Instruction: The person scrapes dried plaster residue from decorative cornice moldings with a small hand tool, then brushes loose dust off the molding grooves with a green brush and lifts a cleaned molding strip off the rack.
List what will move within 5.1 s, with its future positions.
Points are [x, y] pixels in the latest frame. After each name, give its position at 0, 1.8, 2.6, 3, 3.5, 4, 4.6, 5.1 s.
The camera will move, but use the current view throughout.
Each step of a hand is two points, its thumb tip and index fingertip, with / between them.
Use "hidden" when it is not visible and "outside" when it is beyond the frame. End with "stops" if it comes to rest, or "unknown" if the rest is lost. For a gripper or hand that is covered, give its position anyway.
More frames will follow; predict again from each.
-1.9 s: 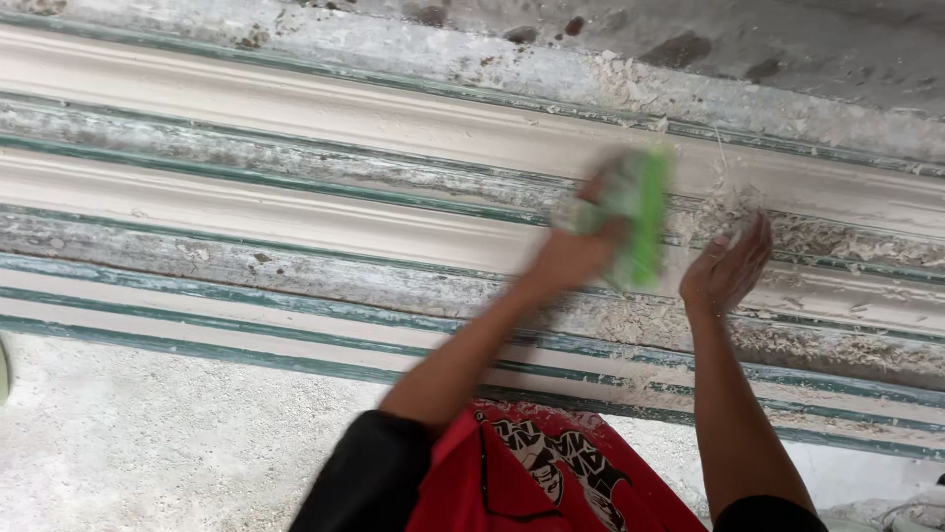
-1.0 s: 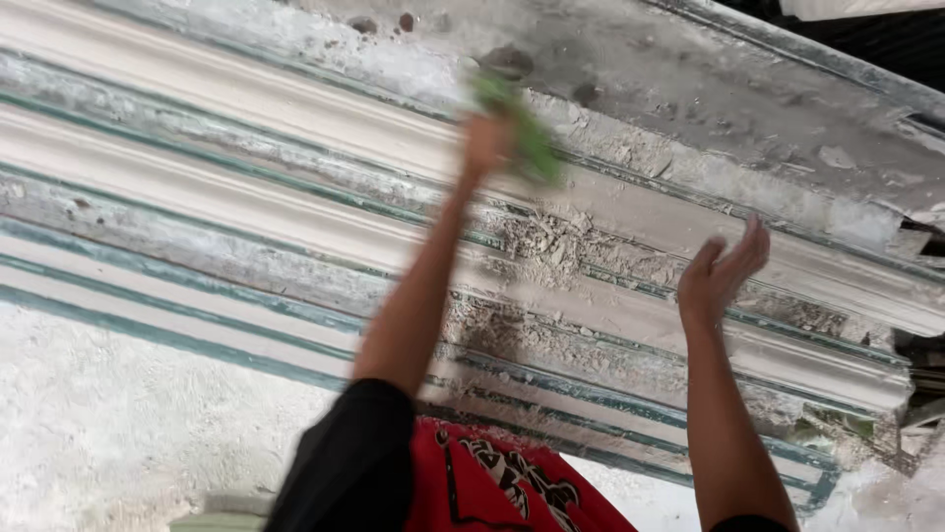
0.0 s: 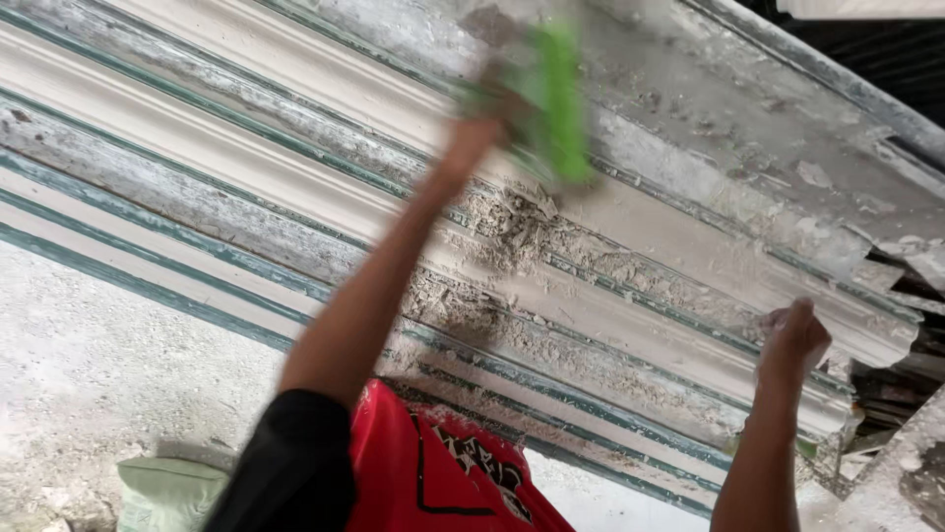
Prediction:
green hand brush: [546, 103] [499, 231] [202, 239] [508, 396] [327, 334] [388, 354] [701, 506] [365, 302]
left hand: [514, 127]/[513, 86] [453, 234]/[454, 194] [227, 254]/[183, 204] [495, 388]/[505, 333] [297, 347]/[329, 308] [383, 376]/[360, 343] [690, 514]/[713, 467] [366, 296]/[322, 264]
right hand: [806, 302]/[774, 325] [665, 320]/[681, 310] [610, 424]/[646, 414] [578, 414]/[614, 412] [545, 430]/[520, 407] [625, 461]/[610, 449] [698, 481]/[680, 451] [702, 499]/[694, 489]

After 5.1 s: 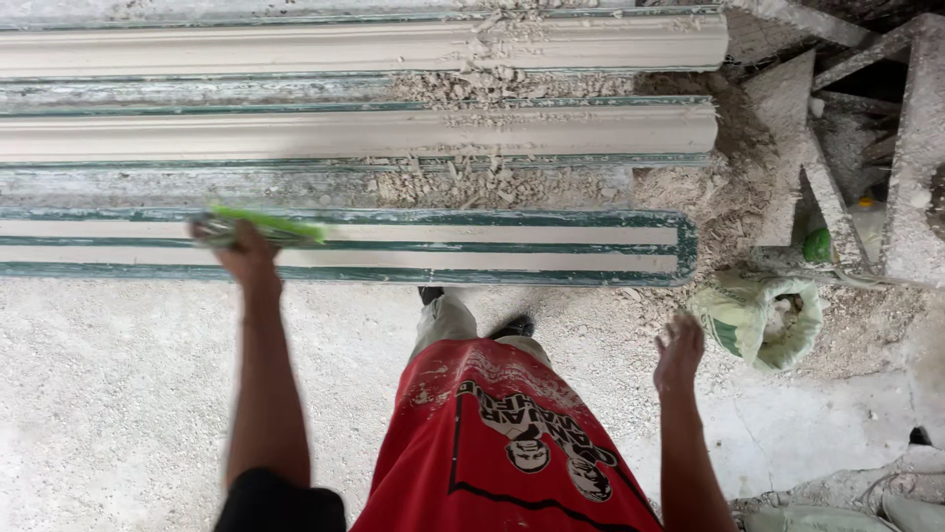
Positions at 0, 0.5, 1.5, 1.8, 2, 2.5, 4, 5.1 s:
green hand brush: [263, 228] [503, 243] [488, 181] [370, 162] [342, 176] [408, 205] [355, 184] [570, 242]
left hand: [249, 210]/[216, 207] [485, 249]/[487, 200] [465, 205]/[496, 155] [358, 178]/[383, 127] [335, 202]/[352, 148] [401, 236]/[415, 185] [341, 199]/[307, 164] [601, 270]/[586, 209]
right hand: [690, 316]/[683, 315] [632, 279]/[654, 267] [528, 310]/[534, 302] [519, 305]/[507, 311] [527, 301]/[516, 303] [522, 280]/[519, 275] [693, 197]/[695, 190] [708, 240]/[706, 252]

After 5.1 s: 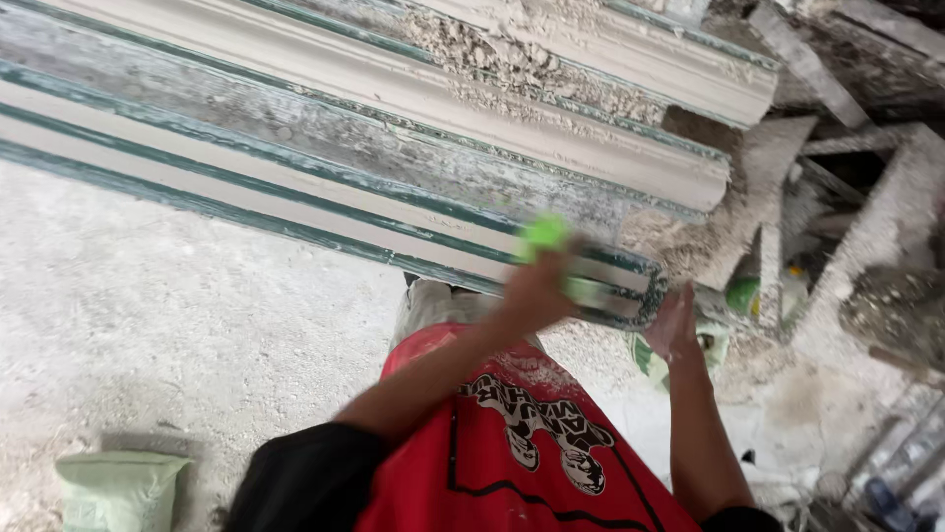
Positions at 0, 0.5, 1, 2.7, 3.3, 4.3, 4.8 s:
green hand brush: [552, 254] [488, 243] [719, 286] [667, 222] [308, 27] [514, 74] outside
left hand: [573, 292]/[580, 227] [478, 251]/[463, 198] [711, 319]/[714, 270] [687, 262]/[686, 212] [293, 1]/outside [528, 51]/[508, 22] outside
right hand: [674, 281]/[664, 287] [706, 310]/[685, 302] [700, 273]/[671, 268] [727, 238]/[707, 237] [707, 239]/[709, 227] [711, 181]/[742, 169] [742, 178]/[745, 179]

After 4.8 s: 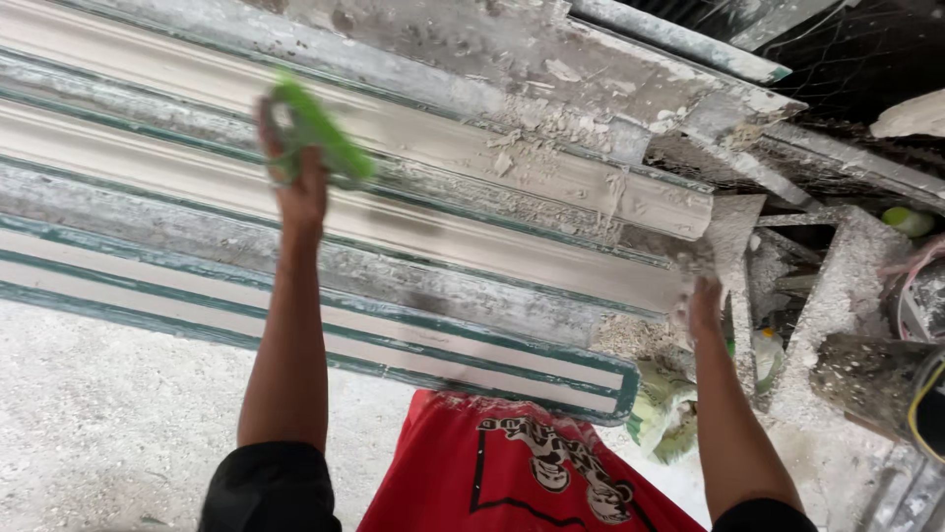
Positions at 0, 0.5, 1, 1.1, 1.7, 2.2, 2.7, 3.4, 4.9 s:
green hand brush: [314, 133] [640, 261] [638, 272] [691, 300] [290, 118] [570, 175] [639, 211] [709, 233] [730, 284]
left hand: [315, 133]/[276, 87] [643, 244]/[642, 192] [632, 232]/[629, 214] [694, 263]/[693, 242] [294, 119]/[220, 84] [557, 190]/[545, 119] [634, 175]/[626, 141] [702, 221]/[702, 175] [749, 269]/[751, 226]
right hand: [697, 273]/[702, 269] [706, 266]/[709, 260] [698, 250]/[679, 247] [705, 236]/[699, 235] [682, 235]/[663, 229] [691, 248]/[682, 248] [676, 258]/[682, 260] [678, 259]/[665, 270] [743, 250]/[709, 256]

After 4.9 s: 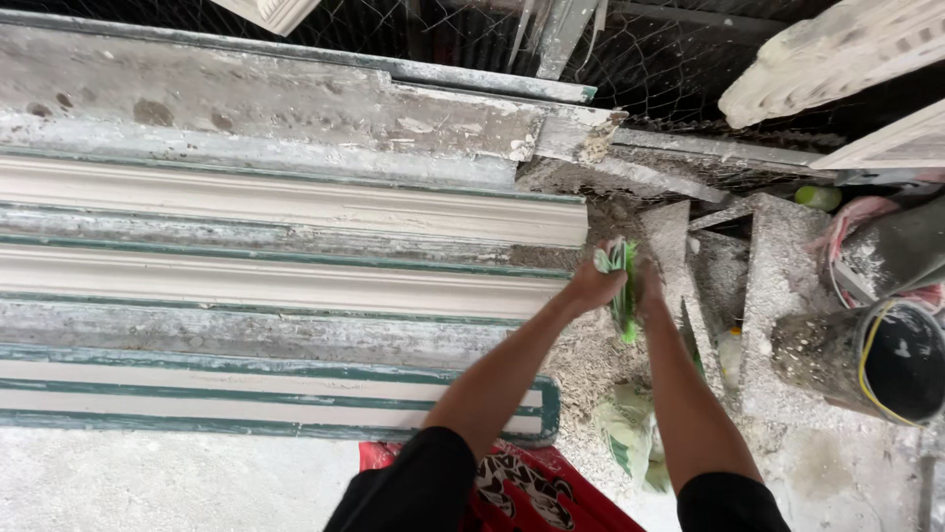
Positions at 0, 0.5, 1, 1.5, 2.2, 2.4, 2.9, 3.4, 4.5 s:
green hand brush: [625, 285] [344, 285] [408, 318] [576, 354] [376, 498] [204, 526] [43, 511] outside outside
left hand: [634, 267]/[629, 228] [342, 266]/[327, 247] [378, 320]/[355, 282] [570, 353]/[567, 305] [349, 501]/[357, 465] [158, 530]/[175, 502] outside/[19, 519] outside outside
right hand: [646, 253]/[624, 266] [604, 313]/[583, 317] [619, 369]/[610, 370] [624, 332]/[614, 331] [412, 390]/[392, 391] [237, 436]/[202, 477] [42, 419]/[45, 451] outside outside

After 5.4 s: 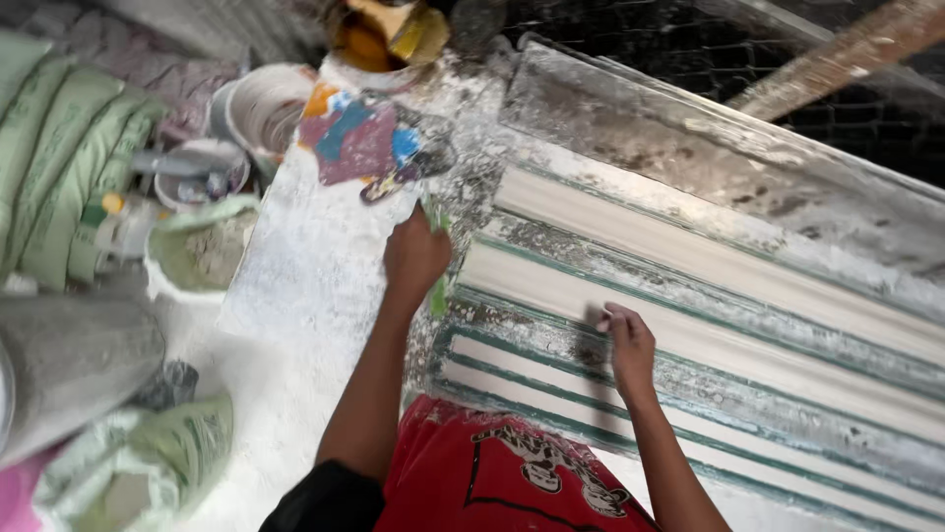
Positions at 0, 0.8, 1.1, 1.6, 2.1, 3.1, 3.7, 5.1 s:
green hand brush: [437, 259] outside outside hidden hidden hidden hidden hidden
long white cornice molding with green edges: [694, 337] [694, 337] [694, 337] [694, 337] [694, 337] [694, 337] [700, 362] [755, 372]
left hand: [440, 234]/[425, 221] [557, 256]/[561, 229] [514, 265]/[514, 241] [448, 282]/[439, 254] [442, 288]/[444, 255] [414, 239]/[418, 242] [438, 263]/[428, 258] [622, 345]/[642, 320]
right hand: [616, 307]/[608, 297] outside outside [655, 322]/[640, 333] [662, 378]/[663, 372] [668, 354]/[655, 355] [662, 345]/[651, 354] [647, 324]/[628, 330]

